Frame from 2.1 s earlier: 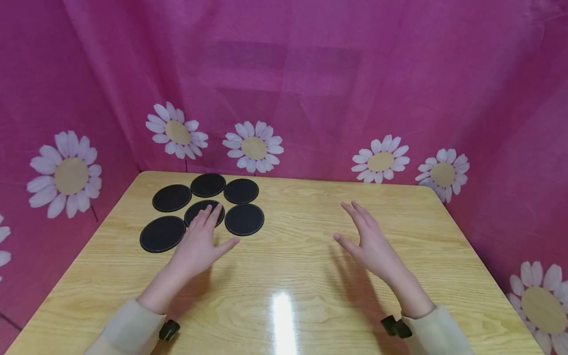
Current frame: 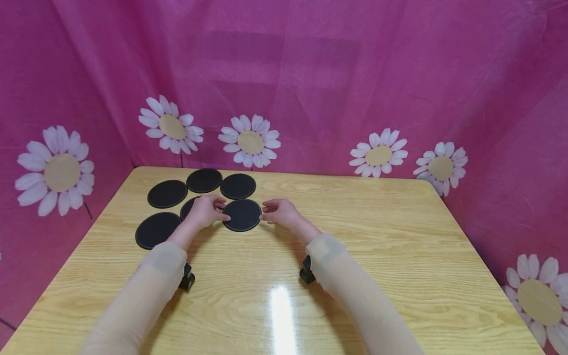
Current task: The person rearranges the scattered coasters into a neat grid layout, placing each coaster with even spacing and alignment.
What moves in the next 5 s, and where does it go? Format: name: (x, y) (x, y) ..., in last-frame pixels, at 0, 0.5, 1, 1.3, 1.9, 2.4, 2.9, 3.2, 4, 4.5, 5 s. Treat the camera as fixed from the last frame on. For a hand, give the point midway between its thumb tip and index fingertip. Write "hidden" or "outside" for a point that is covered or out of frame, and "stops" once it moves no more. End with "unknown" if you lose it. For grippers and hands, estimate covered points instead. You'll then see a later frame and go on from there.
round black coaster: (241, 215) (242, 215) (246, 216) (252, 214) (265, 213) (269, 219) stops
left hand: (234, 208) (236, 209) (241, 210) (246, 207) (256, 208) (260, 212) (258, 212) (258, 212) (259, 212) (250, 203) (225, 188)
right hand: (266, 209) (263, 210) (267, 210) (273, 207) (286, 208) (289, 217) (287, 216) (287, 216) (287, 214) (282, 207) (267, 196)

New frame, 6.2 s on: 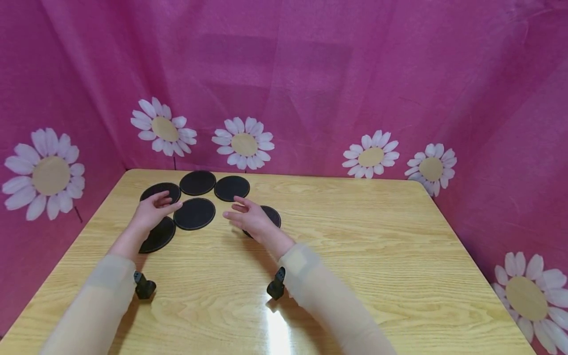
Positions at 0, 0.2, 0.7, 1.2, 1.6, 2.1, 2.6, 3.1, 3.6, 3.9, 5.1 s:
round black coaster: (194, 214) (194, 214) (195, 214) (201, 215) (205, 215) (207, 215) (213, 213) (221, 208) (229, 202) (241, 197) (282, 197)
left hand: (183, 195) (183, 199) (188, 205) (193, 207) (198, 206) (201, 208) (207, 205) (214, 200) (222, 194) (231, 190) (271, 189)
right hand: (236, 203) (232, 211) (228, 214) (226, 214) (228, 214) (232, 212) (238, 208) (243, 204) (253, 197) (263, 192) (303, 193)

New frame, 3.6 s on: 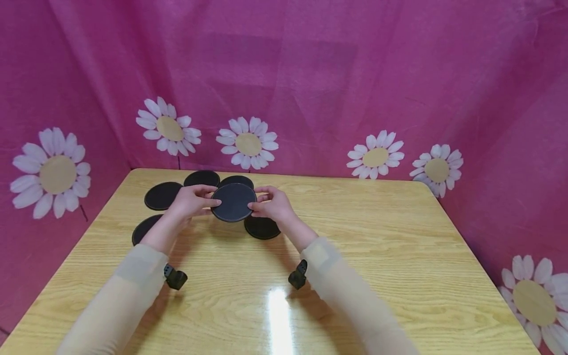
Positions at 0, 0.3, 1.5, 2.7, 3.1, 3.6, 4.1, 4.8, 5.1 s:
round black coaster: (233, 202) (245, 197) (286, 197) (304, 217) (305, 219) stops
left hand: (226, 194) (235, 190) (275, 189) (294, 210) (294, 214) (294, 216) (292, 215) (288, 212) (283, 207)
right hand: (256, 197) (267, 192) (307, 193) (322, 212) (322, 215) (321, 218) (320, 219) (320, 212) (315, 208)

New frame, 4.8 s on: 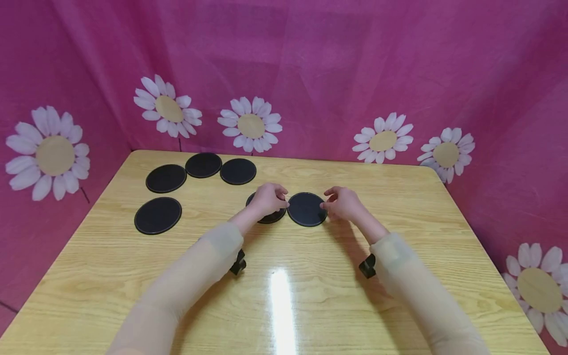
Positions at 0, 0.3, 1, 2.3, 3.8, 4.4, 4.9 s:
round black coaster: (158, 215) (158, 215) (158, 215) (158, 215) (163, 216) (177, 214) (185, 213)
left hand: (291, 198) (287, 193) (262, 181) (174, 181) (154, 205) (169, 205) (178, 203)
right hand: (325, 199) (319, 194) (292, 185) (235, 188) (210, 213) stops

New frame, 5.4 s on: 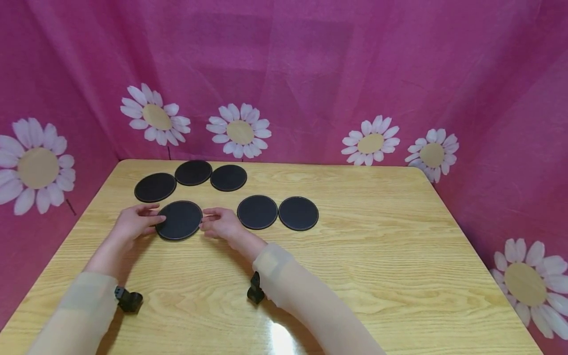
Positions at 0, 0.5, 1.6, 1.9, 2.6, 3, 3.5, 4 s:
round black coaster: (178, 220) (186, 217) (200, 207) (208, 201) (236, 191) (253, 185) (274, 182) (297, 187)
left hand: (173, 209) (180, 206) (191, 199) (198, 195) (225, 184) (240, 176) (261, 173) (282, 178)
right hand: (208, 217) (214, 213) (225, 200) (232, 194) (259, 184) (275, 179) (296, 177) (317, 181)

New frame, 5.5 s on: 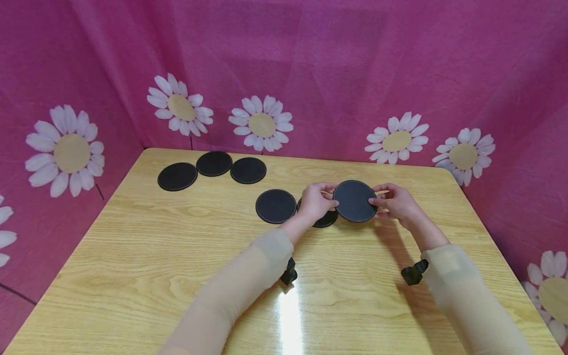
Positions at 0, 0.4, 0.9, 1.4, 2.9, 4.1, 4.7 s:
round black coaster: (355, 200) (360, 205) (362, 209) (360, 211) (353, 213) stops
left hand: (340, 194) (343, 199) (344, 204) (344, 205) (339, 207) (319, 195) (282, 167)
right hand: (371, 194) (374, 199) (376, 203) (373, 205) (369, 211) (359, 197) (328, 175)

